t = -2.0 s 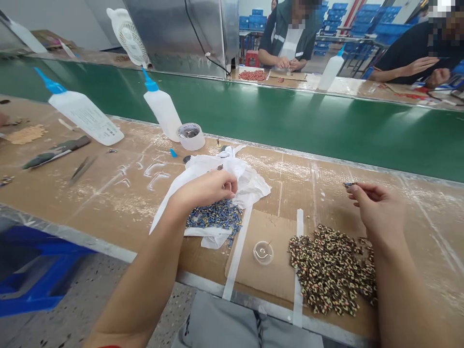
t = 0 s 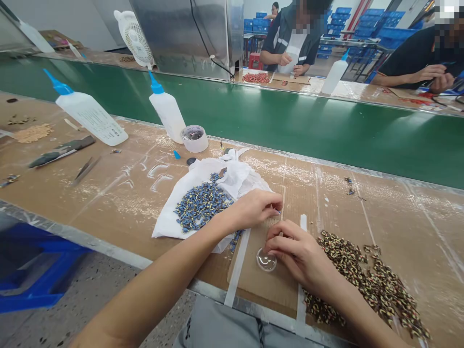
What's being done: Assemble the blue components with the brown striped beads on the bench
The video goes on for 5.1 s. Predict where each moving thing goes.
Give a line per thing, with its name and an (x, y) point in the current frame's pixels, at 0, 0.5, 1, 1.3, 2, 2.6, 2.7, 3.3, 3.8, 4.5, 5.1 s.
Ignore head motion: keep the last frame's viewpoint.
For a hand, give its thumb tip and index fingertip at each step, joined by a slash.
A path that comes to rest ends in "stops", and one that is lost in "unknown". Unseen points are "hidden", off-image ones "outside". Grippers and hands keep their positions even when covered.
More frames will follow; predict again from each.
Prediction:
thin wooden glue stick: (267, 254) (265, 256) (270, 253) (271, 253) (272, 254) (300, 214) (299, 214) (297, 215) (296, 218) (269, 251) (269, 251)
left hand: (273, 211)/(277, 216) (278, 216)/(288, 221) (273, 208)/(280, 211) (270, 210)/(275, 214) (285, 218)/(285, 216) (291, 225)/(290, 221) (291, 225)/(289, 222) (290, 226)/(289, 223) (290, 226)/(290, 224) (288, 221)/(290, 223) (289, 222)/(289, 222)
right hand: (273, 246)/(267, 257) (268, 251)/(263, 260) (276, 245)/(271, 254) (280, 241)/(277, 251) (277, 243)/(276, 254) (311, 213)/(309, 212) (308, 214)/(305, 214) (303, 216)/(301, 216) (303, 216)/(300, 217) (290, 246)/(281, 242) (325, 224)/(327, 228)

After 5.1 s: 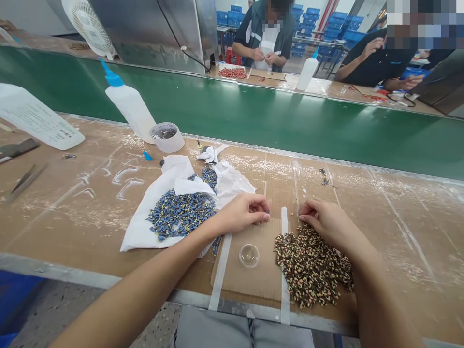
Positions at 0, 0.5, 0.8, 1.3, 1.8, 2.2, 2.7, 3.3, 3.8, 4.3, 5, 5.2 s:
small blue component: (268, 215) (268, 208) (269, 209) (270, 209) (274, 209) (267, 201) (263, 205) (271, 206) (267, 210) (265, 209) (322, 166) (323, 166)
brown striped bead: (299, 216) (279, 204) (275, 211) (273, 209) (278, 209) (272, 200) (270, 204) (275, 205) (270, 208) (268, 207) (324, 164) (325, 164)
left hand: (270, 219)/(270, 218) (270, 212)/(272, 212) (267, 213)/(271, 214) (267, 213)/(269, 216) (270, 211)/(268, 216) (265, 202)/(263, 206) (265, 207)/(257, 213) (269, 208)/(271, 211) (264, 213)/(266, 221) (263, 213)/(267, 221) (262, 207)/(263, 209) (263, 206)/(262, 211)
right hand: (304, 216)/(305, 220) (289, 207)/(279, 208) (277, 215)/(279, 214) (276, 209)/(275, 208) (275, 209)/(274, 210) (269, 203)/(271, 203) (271, 208)/(269, 210) (276, 204)/(274, 208) (270, 208)/(270, 217) (269, 206)/(271, 217) (321, 163)/(323, 173) (335, 159)/(331, 169)

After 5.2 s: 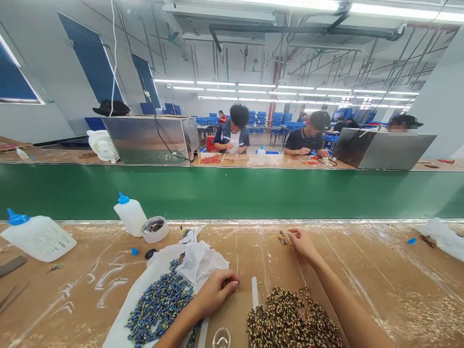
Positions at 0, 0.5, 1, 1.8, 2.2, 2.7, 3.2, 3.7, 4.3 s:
pile of brown striped beads: (291, 321) (291, 321) (291, 321) (296, 331) (299, 328) (295, 310) (296, 308) (297, 308) (289, 313)
left hand: (238, 283)/(239, 288) (198, 295)/(202, 297) (186, 335)/(190, 306) outside/(288, 334) outside/(288, 300) (311, 328)/(291, 284) (295, 294)/(290, 276) (296, 306)/(283, 281) (294, 268)/(301, 275)
right hand: (286, 228)/(288, 235) (335, 315)/(335, 340) (324, 335)/(336, 309) outside/(331, 312) outside/(312, 295) outside/(300, 287) (297, 326)/(300, 284) (296, 347)/(304, 295) (282, 323)/(291, 278)

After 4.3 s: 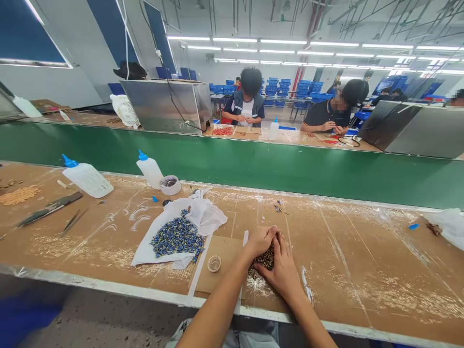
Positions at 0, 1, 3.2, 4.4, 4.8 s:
pile of brown striped beads: (266, 256) (266, 247) stops
small blue component: hidden hidden hidden (195, 262) (196, 277)
left hand: (276, 226)/(282, 233) (265, 259)/(265, 239) (180, 238)/(182, 239) (191, 263)/(197, 262) (196, 279)/(199, 278)
right hand: (259, 262)/(273, 234) (263, 269)/(275, 248) unknown

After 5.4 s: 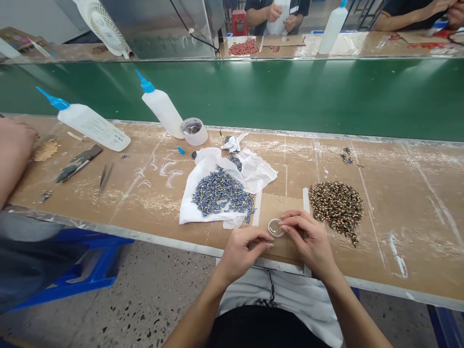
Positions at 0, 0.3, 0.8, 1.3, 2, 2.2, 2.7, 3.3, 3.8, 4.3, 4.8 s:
thin wooden glue stick: (281, 226) (290, 227) (286, 238) (283, 239) (283, 240) (282, 239) (284, 228) (279, 224) stops
small blue component: (271, 243) (275, 243) (275, 244) (275, 243) (275, 243) (275, 243) (274, 245) (273, 242) (273, 256) (271, 256) (269, 248)
left hand: (272, 245)/(274, 244) (274, 245)/(276, 247) (277, 247)/(276, 248) (275, 246)/(277, 248) (275, 245)/(277, 248) (275, 246)/(277, 248) (273, 246)/(275, 248) (272, 244)/(272, 247) (272, 255)/(271, 260) (268, 256)/(269, 259) (265, 248)/(266, 251)
right hand: (286, 226)/(282, 229) (300, 224)/(297, 222) (298, 236)/(296, 233) (294, 238)/(292, 234) (291, 241)/(289, 239) (291, 241)/(288, 239) (293, 230)/(289, 227) (368, 245)/(363, 241) (363, 241)/(361, 237) (364, 242)/(368, 237) (372, 241)/(360, 239)

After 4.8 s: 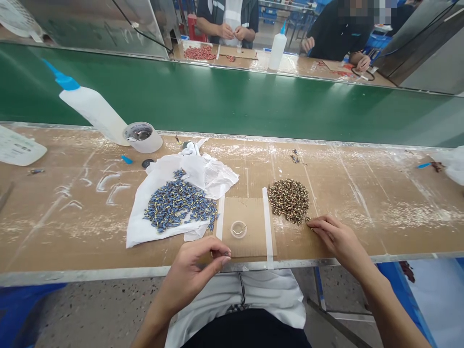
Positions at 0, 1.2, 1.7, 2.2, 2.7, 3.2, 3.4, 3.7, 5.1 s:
small blue component: (230, 256) (244, 182) (243, 182) (245, 186) (245, 187) (243, 191) (242, 193) (243, 198) (243, 190)
brown striped bead: (308, 221) (256, 177) (250, 183) (248, 184) (246, 185) (245, 189) (243, 191) (244, 195) (245, 187)
left hand: (226, 257)/(228, 260) (245, 186)/(247, 182) (245, 185)/(246, 184) (246, 188)/(247, 189) (244, 190)/(244, 192) (241, 191)/(240, 195) (238, 193)/(238, 198) (236, 199)/(238, 200) (240, 191)/(240, 198)
right hand: (316, 228)/(309, 228) (259, 175)/(256, 175) (252, 184)/(250, 182) (250, 185)/(249, 183) (248, 187)/(247, 186) (245, 190)/(247, 193) (243, 194)/(245, 197) (242, 197)/(246, 201) (245, 188)/(247, 193)

